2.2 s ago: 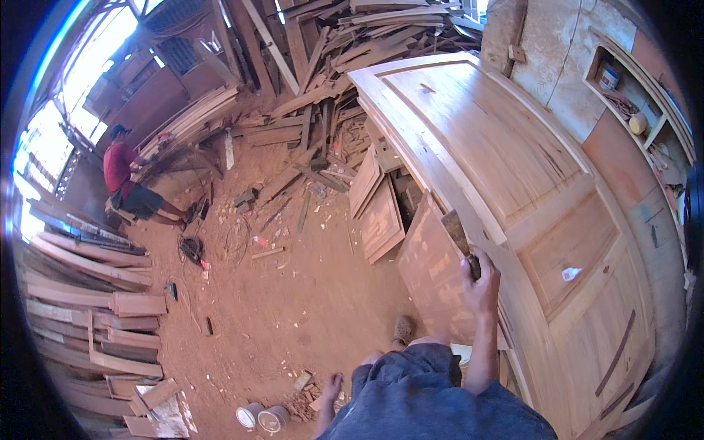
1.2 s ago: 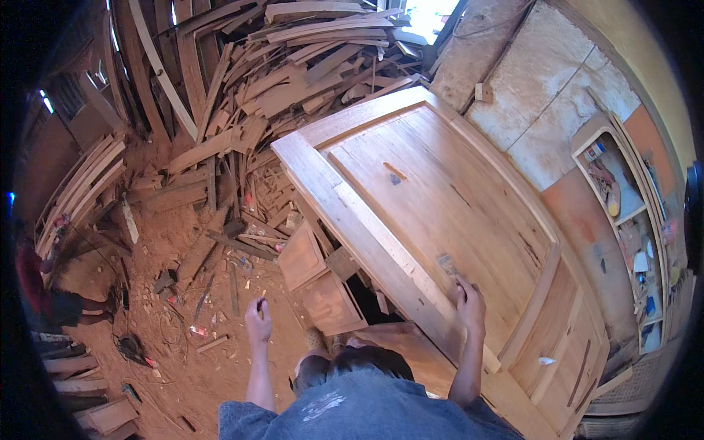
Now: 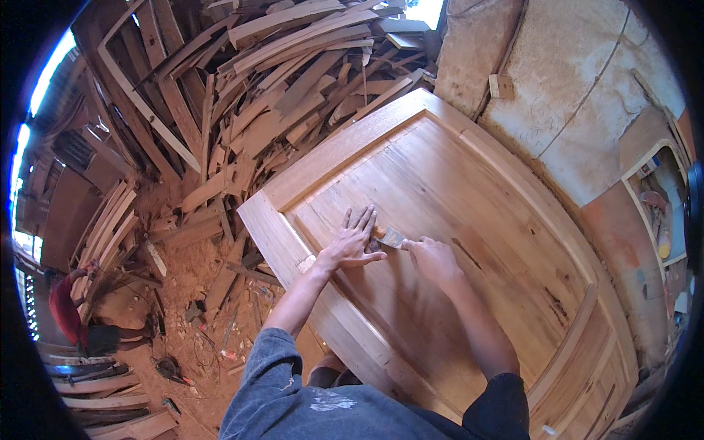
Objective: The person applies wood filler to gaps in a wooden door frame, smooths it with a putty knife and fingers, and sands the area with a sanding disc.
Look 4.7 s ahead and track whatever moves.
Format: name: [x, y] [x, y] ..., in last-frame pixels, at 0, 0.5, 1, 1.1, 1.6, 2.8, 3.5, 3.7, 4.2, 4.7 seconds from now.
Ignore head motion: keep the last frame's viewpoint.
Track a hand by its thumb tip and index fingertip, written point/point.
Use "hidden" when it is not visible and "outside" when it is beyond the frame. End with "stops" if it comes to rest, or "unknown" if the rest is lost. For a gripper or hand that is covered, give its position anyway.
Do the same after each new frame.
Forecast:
putty knife with dark handle: [397, 241] [394, 239] [389, 232] [389, 232] [402, 214] [396, 238] [427, 346] [433, 392] outside outside
left hand: [385, 259]/[370, 211] [380, 256]/[360, 209] [380, 253]/[356, 209] [375, 255]/[350, 213] [394, 254]/[359, 224] [252, 331]/[239, 317] [289, 384]/[290, 385] [270, 359]/[275, 360] [295, 374]/[293, 374] [356, 419]/[355, 412]
right hand: [416, 252]/[407, 246] [409, 252]/[402, 244] [403, 245]/[396, 236] [407, 244]/[401, 236] [421, 217]/[409, 208] [415, 242]/[404, 232] [438, 363]/[435, 347] [440, 411]/[443, 397] outside outside

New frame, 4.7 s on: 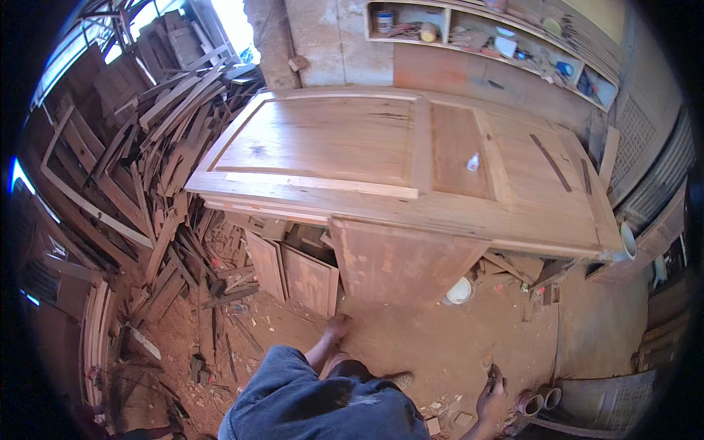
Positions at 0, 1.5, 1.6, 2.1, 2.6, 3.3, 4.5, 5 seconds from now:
putty knife with dark handle: [491, 372] [621, 292] [624, 280] [627, 252] [629, 253] [594, 223] [404, 167] [378, 138]
left hand: [352, 322]/[349, 321] [586, 231]/[581, 221] [577, 224]/[570, 215] [564, 221]/[557, 217] [572, 222]/[567, 220] [587, 263]/[584, 257] [333, 296]/[328, 296] [323, 168]/[316, 160]
right hand: [492, 382]/[496, 368] [623, 299]/[623, 293] [627, 287]/[626, 280] [631, 255]/[629, 252] [630, 252]/[629, 251] [599, 231]/[595, 225] [417, 173]/[411, 168] [384, 141]/[382, 141]

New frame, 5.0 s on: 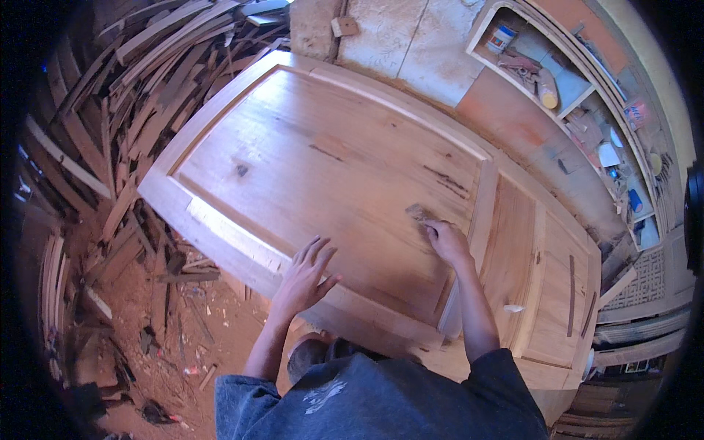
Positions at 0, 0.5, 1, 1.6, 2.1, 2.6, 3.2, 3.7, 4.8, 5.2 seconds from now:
putty knife with dark handle: [424, 219] [399, 186] [396, 180] [417, 175] [400, 167] [372, 165] [349, 154] [343, 150] [337, 156] [355, 153]
left hand: [338, 272]/[330, 247] [388, 185]/[375, 155] [388, 184]/[378, 151] [393, 193]/[377, 156] [398, 191]/[379, 160] [341, 165]/[311, 132] [336, 174]/[321, 132] [335, 168]/[313, 130] [333, 180]/[318, 139] [330, 183]/[303, 144]
right hand: [430, 230]/[427, 223] [410, 195]/[405, 190] [408, 199]/[405, 189] [433, 182]/[424, 177] [418, 172]/[409, 167] [393, 174]/[383, 165] [365, 165]/[354, 157] [358, 163]/[348, 148] [349, 166]/[341, 156] [371, 164]/[359, 152]

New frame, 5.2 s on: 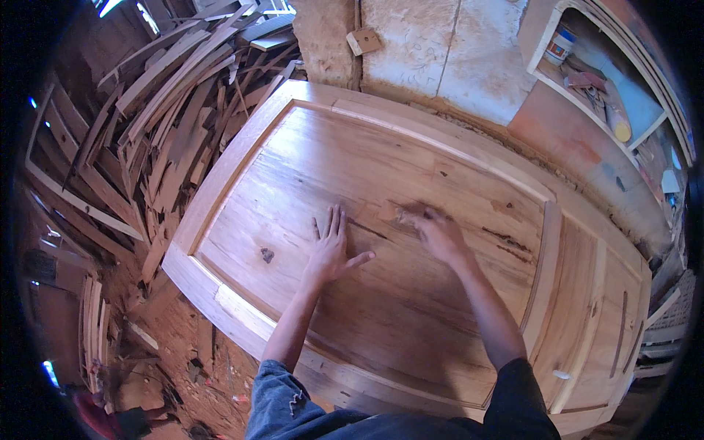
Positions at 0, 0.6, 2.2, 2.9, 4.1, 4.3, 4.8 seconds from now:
putty knife with dark handle: [401, 216] [382, 197] [374, 203] [372, 203] [466, 351] [493, 384] outside
right hand: [421, 229]/[406, 214] [413, 193]/[389, 192] [402, 202]/[382, 196] [399, 199]/[380, 195] [477, 371]/[475, 351] [494, 402]/[502, 384] outside

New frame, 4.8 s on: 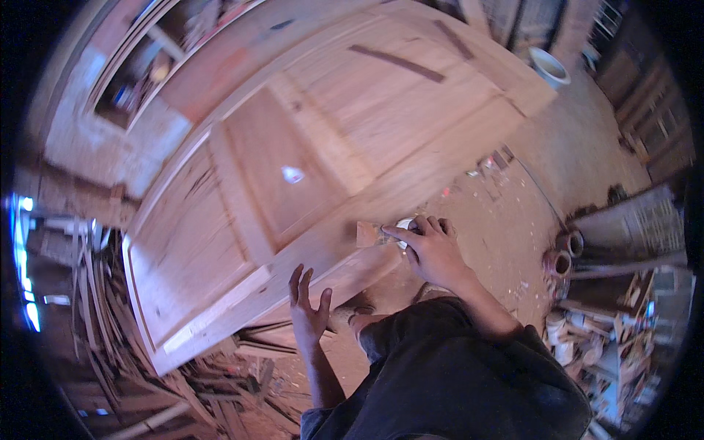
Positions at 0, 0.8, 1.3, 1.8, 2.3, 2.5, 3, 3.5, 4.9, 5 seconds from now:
putty knife with dark handle: [378, 234] [575, 156] [572, 100] [557, 83] [560, 72] [562, 74] [504, 107] [367, 268] [218, 157] [221, 155]
left hand: [327, 291]/[309, 272] [486, 136]/[478, 125] [498, 120]/[480, 110] [489, 118]/[470, 114] [494, 115]/[475, 111] [502, 110]/[481, 104] [499, 311]/[498, 315] [474, 342]/[478, 335] [204, 246]/[191, 238] [207, 224]/[197, 215]
right hand: [413, 248]/[390, 229] [585, 174]/[580, 156] [584, 112]/[576, 99] [563, 85]/[561, 84] [560, 75]/[554, 68] [562, 76]/[557, 66] [516, 123]/[503, 110] [382, 264]/[363, 258] [225, 153]/[222, 148] [226, 152]/[223, 148]

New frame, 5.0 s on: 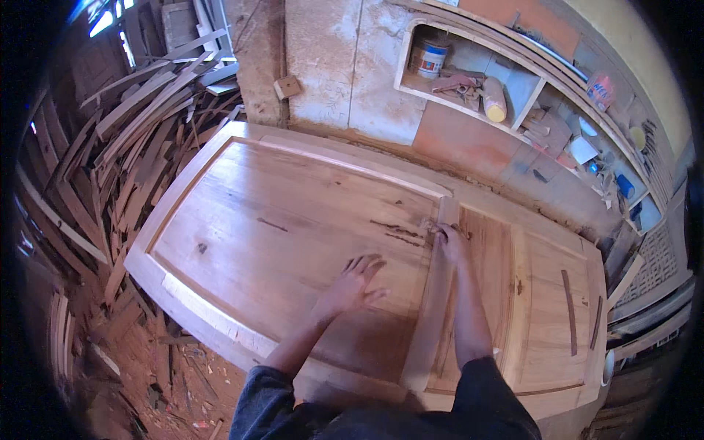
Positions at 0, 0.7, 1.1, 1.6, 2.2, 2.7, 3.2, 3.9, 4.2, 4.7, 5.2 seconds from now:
putty knife with dark handle: [432, 228] [402, 213] [395, 210] [407, 206] [394, 204] [378, 188] [354, 175] [346, 177] stops
left hand: [388, 292]/[381, 264] [393, 236]/[381, 201] [395, 232]/[375, 193] [392, 232]/[376, 203] [396, 224]/[373, 195] [345, 213]/[313, 192] [354, 199]/[321, 186] unknown
right hand: [440, 234]/[439, 224] [411, 218]/[408, 212] [404, 216]/[402, 206] [414, 209]/[411, 202] [402, 208]/[398, 200] [386, 194]/[384, 186] [363, 178]/[359, 172] [356, 178]/[351, 172] stops

